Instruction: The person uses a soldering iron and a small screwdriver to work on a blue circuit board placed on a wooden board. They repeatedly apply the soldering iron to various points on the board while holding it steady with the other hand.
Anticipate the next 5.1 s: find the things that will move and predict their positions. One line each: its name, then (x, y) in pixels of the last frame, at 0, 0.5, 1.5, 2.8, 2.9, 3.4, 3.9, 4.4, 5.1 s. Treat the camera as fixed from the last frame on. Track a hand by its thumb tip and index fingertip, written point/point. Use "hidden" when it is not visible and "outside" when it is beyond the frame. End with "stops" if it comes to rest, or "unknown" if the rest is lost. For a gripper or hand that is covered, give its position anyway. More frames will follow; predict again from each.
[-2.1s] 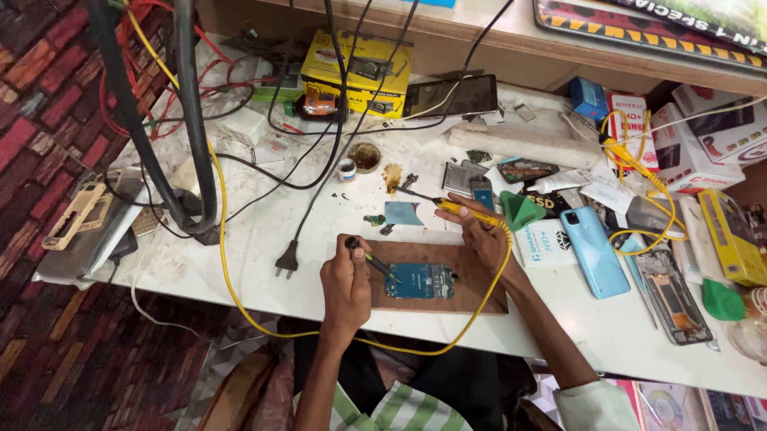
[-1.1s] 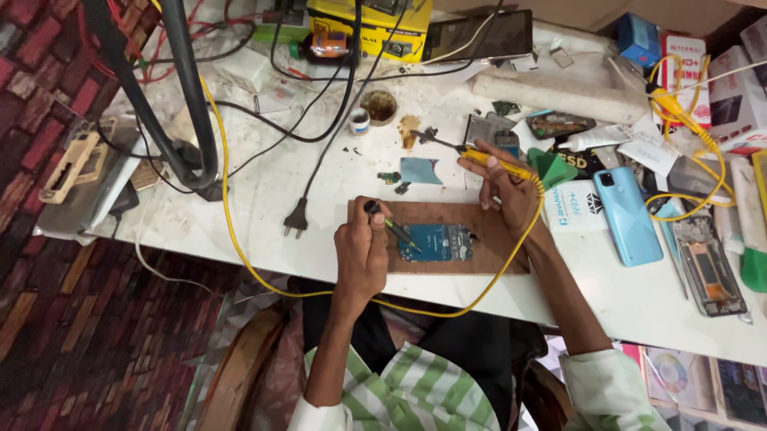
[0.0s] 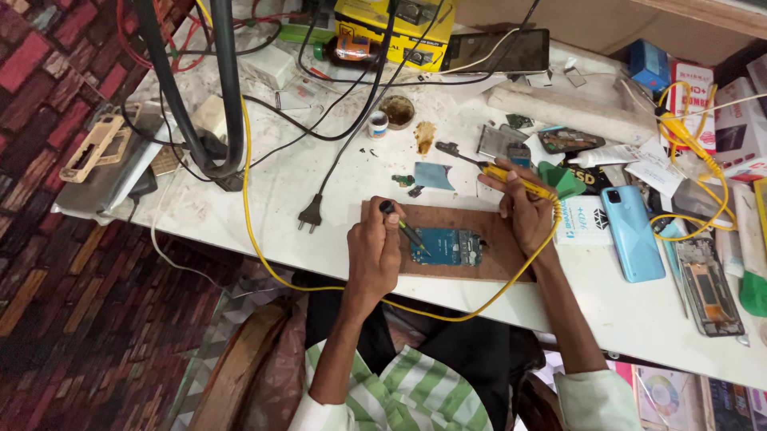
yellow soldering iron: (494, 172) (502, 171) (499, 171) (563, 214) (583, 254) (570, 312) (567, 315) (562, 309) (559, 304)
left hand: (392, 209)/(400, 213) (393, 209)/(400, 214) (392, 209)/(399, 214) (393, 214)/(399, 217) (393, 214)/(398, 215) (403, 218)/(404, 223) (407, 219)/(408, 222) (407, 228)/(406, 233) (406, 227)/(404, 231)
right hand: (514, 171)/(497, 163) (522, 169)/(505, 159) (522, 168)/(504, 161) (620, 225)/(578, 204) (644, 267)/(601, 254) (630, 315)/(588, 321) (628, 319)/(587, 318) (620, 312)/(587, 311) (616, 304)/(586, 307)

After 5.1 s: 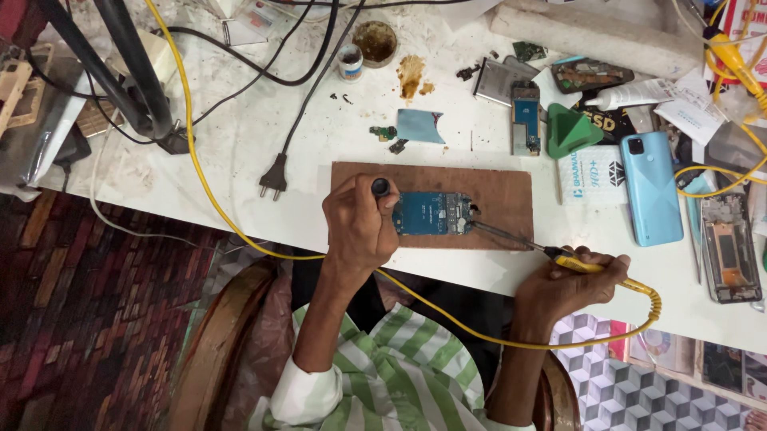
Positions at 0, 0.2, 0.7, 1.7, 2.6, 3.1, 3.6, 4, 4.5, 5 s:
yellow soldering iron: (567, 261) (567, 262) (568, 267) (616, 254) (589, 267) (593, 267) (590, 270) (601, 274) (598, 271) (570, 261)
right hand: (633, 262)/(597, 264) (630, 263)/(596, 267) (630, 271)/(595, 273) (658, 291)/(623, 252) (641, 281)/(602, 265) (640, 273)/(603, 266) (639, 279)/(601, 269) (649, 286)/(608, 272) (645, 280)/(610, 271) (617, 265)/(586, 262)

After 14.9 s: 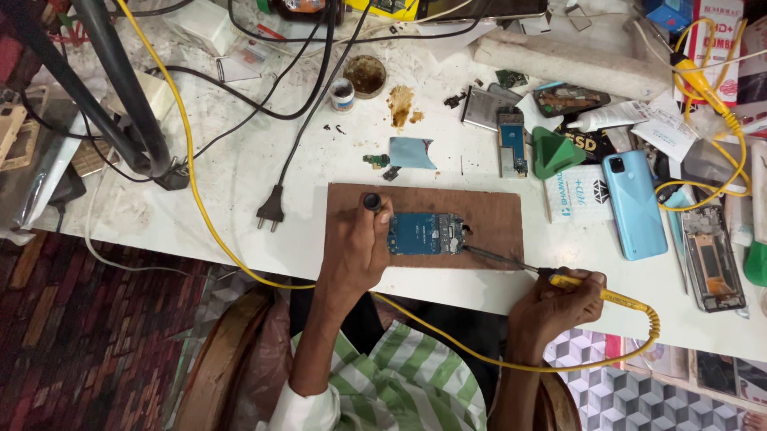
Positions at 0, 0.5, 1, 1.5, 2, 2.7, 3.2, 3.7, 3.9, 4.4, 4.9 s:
yellow soldering iron: (560, 280) (560, 277) (559, 278) (562, 277) (556, 288) (588, 276) (556, 274) stops
right hand: (602, 276)/(572, 284) (605, 276)/(576, 280) (603, 278)/(577, 279) (608, 272)/(574, 278) (596, 280)/(558, 289) (634, 282)/(599, 279) (600, 274)/(566, 277) stops

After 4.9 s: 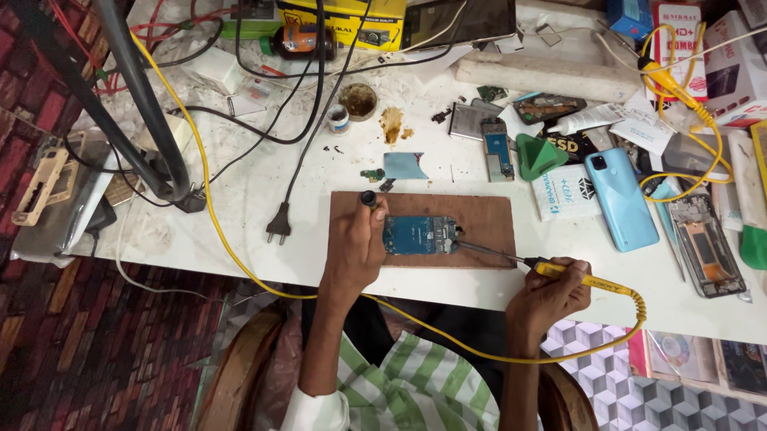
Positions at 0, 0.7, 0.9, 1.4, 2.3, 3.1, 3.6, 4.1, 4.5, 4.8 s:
yellow soldering iron: (546, 268) (544, 268) (544, 272) (567, 284) (551, 272) (550, 272) (553, 274) (537, 162) (492, 131) (483, 135)
small black and green screwdriver: (375, 207) (375, 206) (374, 206) (370, 210) (368, 208) (372, 206) (374, 206) (372, 200) (379, 183) (382, 182)
left hand: (380, 207)/(386, 207) (380, 207)/(384, 210) (380, 207)/(385, 208) (378, 204)/(378, 213) (376, 204)/(377, 213) (379, 205)/(382, 212) (380, 206)/(385, 208) (378, 200)/(383, 196) (382, 199)/(387, 192) (386, 197)/(388, 192)
right hand: (587, 264)/(555, 269) (584, 264)/(552, 269) (582, 266)/(554, 270) (607, 284)/(576, 285) (596, 269)/(560, 273) (593, 270)/(560, 273) (596, 273)/(561, 276) (571, 158)/(539, 155) (514, 125)/(491, 125) (504, 125)/(482, 131)

